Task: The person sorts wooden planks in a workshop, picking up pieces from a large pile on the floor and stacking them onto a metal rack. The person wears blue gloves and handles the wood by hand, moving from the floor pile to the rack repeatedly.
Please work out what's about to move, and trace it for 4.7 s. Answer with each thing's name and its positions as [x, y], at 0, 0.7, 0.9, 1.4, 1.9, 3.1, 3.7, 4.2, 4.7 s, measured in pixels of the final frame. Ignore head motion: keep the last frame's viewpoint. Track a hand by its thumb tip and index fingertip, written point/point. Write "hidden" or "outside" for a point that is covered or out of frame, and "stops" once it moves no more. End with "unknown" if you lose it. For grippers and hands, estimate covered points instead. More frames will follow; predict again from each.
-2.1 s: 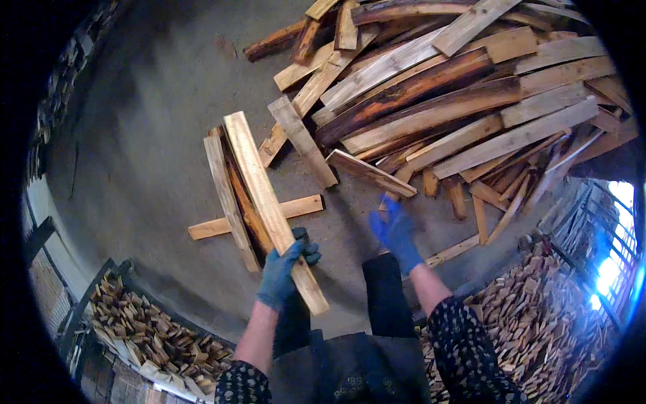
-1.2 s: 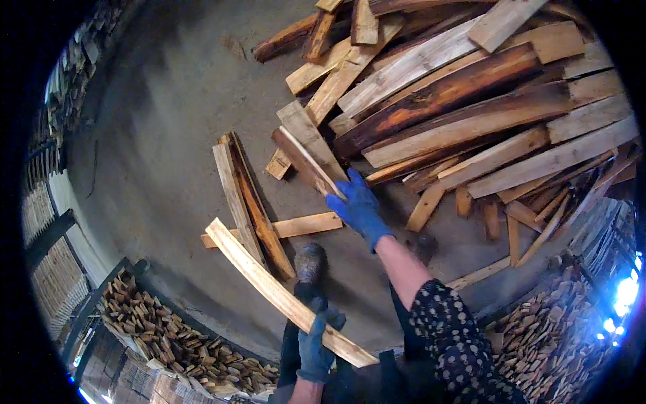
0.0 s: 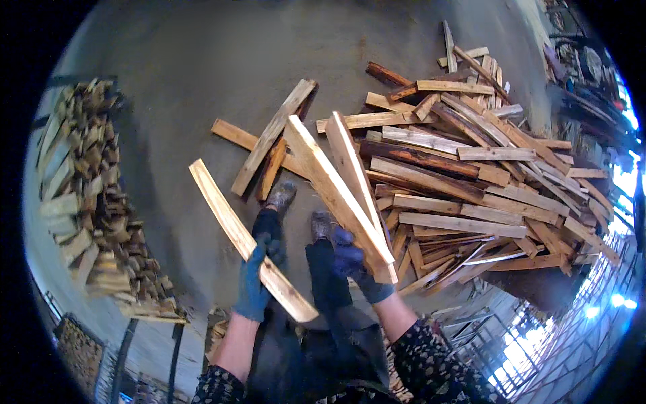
long pale yellow plank: [247, 245] [182, 243] [162, 265] [134, 337] [142, 329] [151, 328] [138, 253] [362, 197] outside
brown bark-faced slab: [355, 177] [237, 291] [191, 320] [136, 222] [131, 241] [66, 227] hidden hidden hidden
wide pale plank: [338, 199] [214, 271] [166, 285] [122, 341] [137, 332] [78, 241] hidden hidden hidden
left hand: [263, 245]/[269, 236] [235, 285]/[247, 263] [201, 295]/[215, 273] [126, 329]/[113, 317] [132, 327]/[123, 315] [158, 322]/[159, 316] [148, 258]/[156, 241] [388, 247]/[383, 245] outside
right hand: [370, 222]/[352, 223] [279, 329]/[283, 308] [225, 344]/[224, 326] [150, 271]/[157, 252] [133, 269]/[137, 259] [120, 244]/[111, 229] [203, 305]/[207, 290] [370, 298]/[368, 282] [388, 264]/[389, 249]

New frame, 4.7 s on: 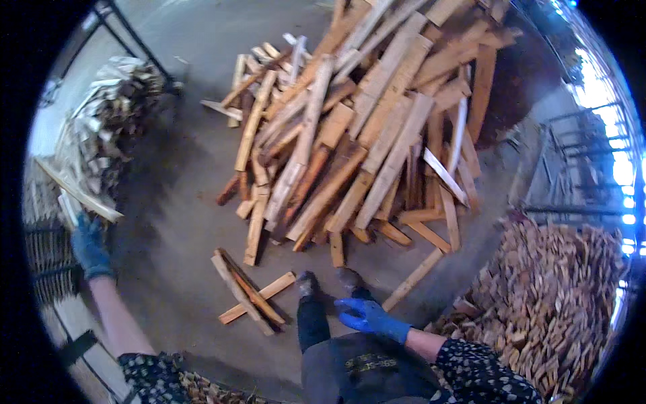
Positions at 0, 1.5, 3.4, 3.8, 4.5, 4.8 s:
long greyish pale plank: [396, 162] [392, 191] [428, 291] [434, 286] [437, 279] [437, 279]
dark-edged orange slab: [328, 192] [326, 178] [350, 203] [349, 202] [350, 254] [399, 280]
left hand: [84, 208]/[88, 205] [318, 216]/[303, 202] [290, 291]/[286, 287] [338, 188]/[342, 189] [329, 278]/[315, 267] [388, 296]/[378, 295]
right hand: [342, 318]/[338, 302] [364, 257]/[359, 250] [415, 309]/[424, 305] [417, 306]/[425, 303] [394, 280]/[383, 274] [417, 272]/[407, 263]

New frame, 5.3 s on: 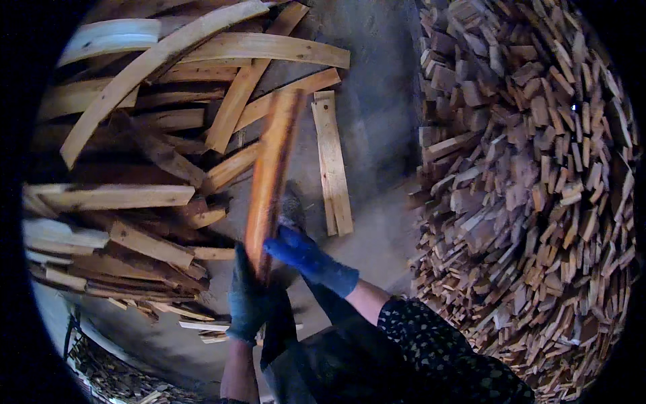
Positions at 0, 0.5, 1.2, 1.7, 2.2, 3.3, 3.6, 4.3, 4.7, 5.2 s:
long greyish pale plank: [334, 162] [333, 150] [357, 139] [346, 147] stops
narrow knotted pale plank: [323, 170] [324, 165] [350, 151] [331, 152] [331, 152] hidden hidden hidden hidden hidden
dark-edged orange slab: [270, 182] [262, 220] [327, 161] [285, 173] stops
smooth tan plank: [278, 47] [278, 47] [278, 47] [278, 47] [249, 53] [326, 146] stops
whitish bark-edged plank: [149, 64] [149, 64] [149, 64] [149, 64] [149, 64] [258, 60] [268, 97] [252, 207] [243, 217] [307, 196]
long reddish bark slab: hidden hidden hidden hidden hidden [277, 86] [286, 94] [266, 246] [237, 272] [217, 278]
left hand: [277, 283]/[236, 247] [261, 293]/[231, 262] [321, 198]/[320, 171] [275, 260]/[260, 247] [189, 214]/[148, 189] [248, 121]/[228, 110] [250, 178]/[247, 177] [264, 287]/[265, 277] [269, 290]/[268, 263] [269, 341]/[259, 313]
right hand: [271, 236]/[272, 213] [321, 159]/[344, 144] [348, 158]/[366, 135] [313, 118]/[326, 87] [282, 71]/[275, 36] [264, 121]/[282, 107] [271, 120]/[272, 113] [301, 255]/[294, 239] [266, 243]/[260, 229] [332, 224]/[331, 216]

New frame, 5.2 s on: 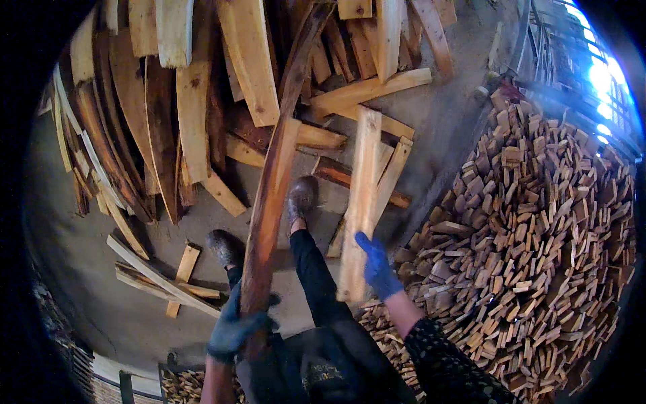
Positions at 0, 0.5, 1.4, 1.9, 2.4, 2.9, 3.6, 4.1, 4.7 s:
long reddish bark slab: [266, 217] [162, 284] [185, 285] stops
golden flat plank: [371, 91] [371, 91] [376, 192] [405, 160] [405, 160] hidden hidden hidden hidden
broad light tan plank: [389, 35] [389, 35] [389, 35] [389, 35] [435, 54] [395, 183] hidden hidden hidden
broad yellow plank: [354, 8] [354, 8] [354, 8] [354, 8] [354, 8] [354, 8] [359, 19] [383, 216] [386, 192]
long knotted yellow slab: [247, 56] [247, 56] [247, 56] [247, 56] [247, 56] [232, 26] [230, 51] [315, 162] [362, 179]
dark brown plank: hidden hidden hidden hidden hidden hidden hidden [205, 40] [387, 166]
left hand: [266, 317]/[256, 281] [225, 349]/[214, 343] [210, 254]/[205, 235] [230, 219]/[218, 198] [212, 109]/[189, 91] [255, 26]/[216, 34] [250, 54]/[231, 52] [262, 107]/[270, 104] [376, 243]/[357, 209]
right hand: [361, 235]/[355, 229] [335, 157]/[344, 153] [363, 267]/[360, 263] [361, 95]/[388, 81] [387, 114]/[391, 111] [366, 105]/[388, 86] [414, 117]/[417, 103] [386, 289]/[384, 282] [342, 264]/[350, 235]

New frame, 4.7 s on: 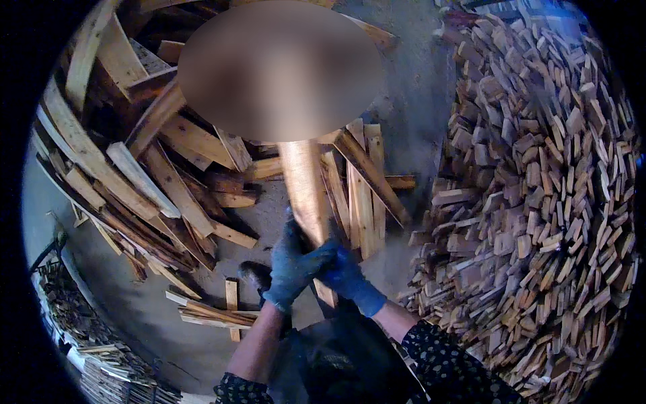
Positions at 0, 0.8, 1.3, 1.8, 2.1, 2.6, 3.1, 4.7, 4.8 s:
long knotted yellow slab: [306, 192] [390, 169] stops
glossy red-brown bark slab: hidden hidden [273, 100] [368, 162] [385, 204] [377, 165] stops
wide tan board: hidden [143, 136] [143, 136] [143, 136] [174, 123] [203, 108] [229, 147] [362, 193] [362, 193]
slim orange-tan plank: hidden [153, 165] [160, 166] [165, 178] stops
left hand: [328, 245]/[309, 220] [213, 169]/[196, 151] [170, 155]/[167, 119] [146, 161]/[135, 132] [142, 142]/[132, 113] [151, 149]/[142, 120] [126, 166]/[109, 149] [194, 180]/[190, 142] [190, 174]/[189, 136]
right hand: [313, 270]/[314, 242] [362, 215]/[363, 208] [252, 109]/[252, 103] [355, 203]/[351, 199] [381, 246]/[387, 236] [226, 103]/[223, 76] [267, 160]/[276, 152] [362, 261]/[359, 253] [358, 260]/[354, 252]

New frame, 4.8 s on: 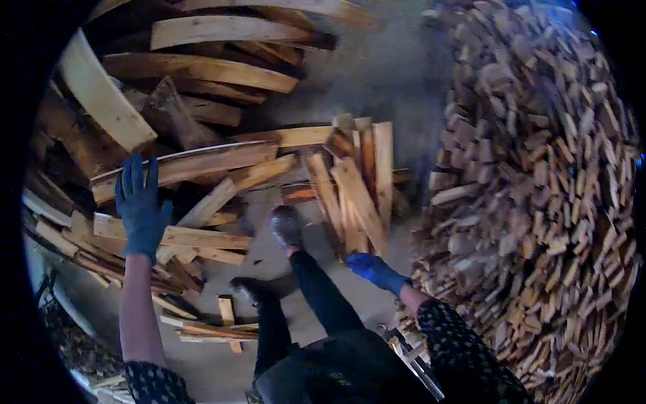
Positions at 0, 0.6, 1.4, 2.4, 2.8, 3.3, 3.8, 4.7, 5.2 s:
brown white-edged plank: [187, 166] [259, 217] [315, 211] stops
slim orange-tan plank: [174, 235] [174, 235] [160, 237] [226, 362] [255, 372] [232, 371] [232, 371] [232, 371] hidden
short whitish plank: [205, 207] [205, 207] [205, 207] [238, 283] [220, 323] [211, 332] [213, 358] [225, 283] outside
left hand: [161, 202]/[153, 160] [203, 291]/[189, 274] [199, 227]/[199, 226] [228, 349]/[223, 341] [253, 362]/[248, 360] [246, 352]/[229, 340] [228, 374]/[230, 355] [258, 352]/[241, 328] [259, 316]/[255, 295]
right hand: [353, 265]/[349, 257] [267, 251]/[253, 238] [341, 223]/[337, 208] [235, 299]/[236, 286] [222, 339]/[220, 323] [221, 348]/[219, 334] [219, 339]/[219, 330] [249, 310]/[246, 292] [424, 1]/outside

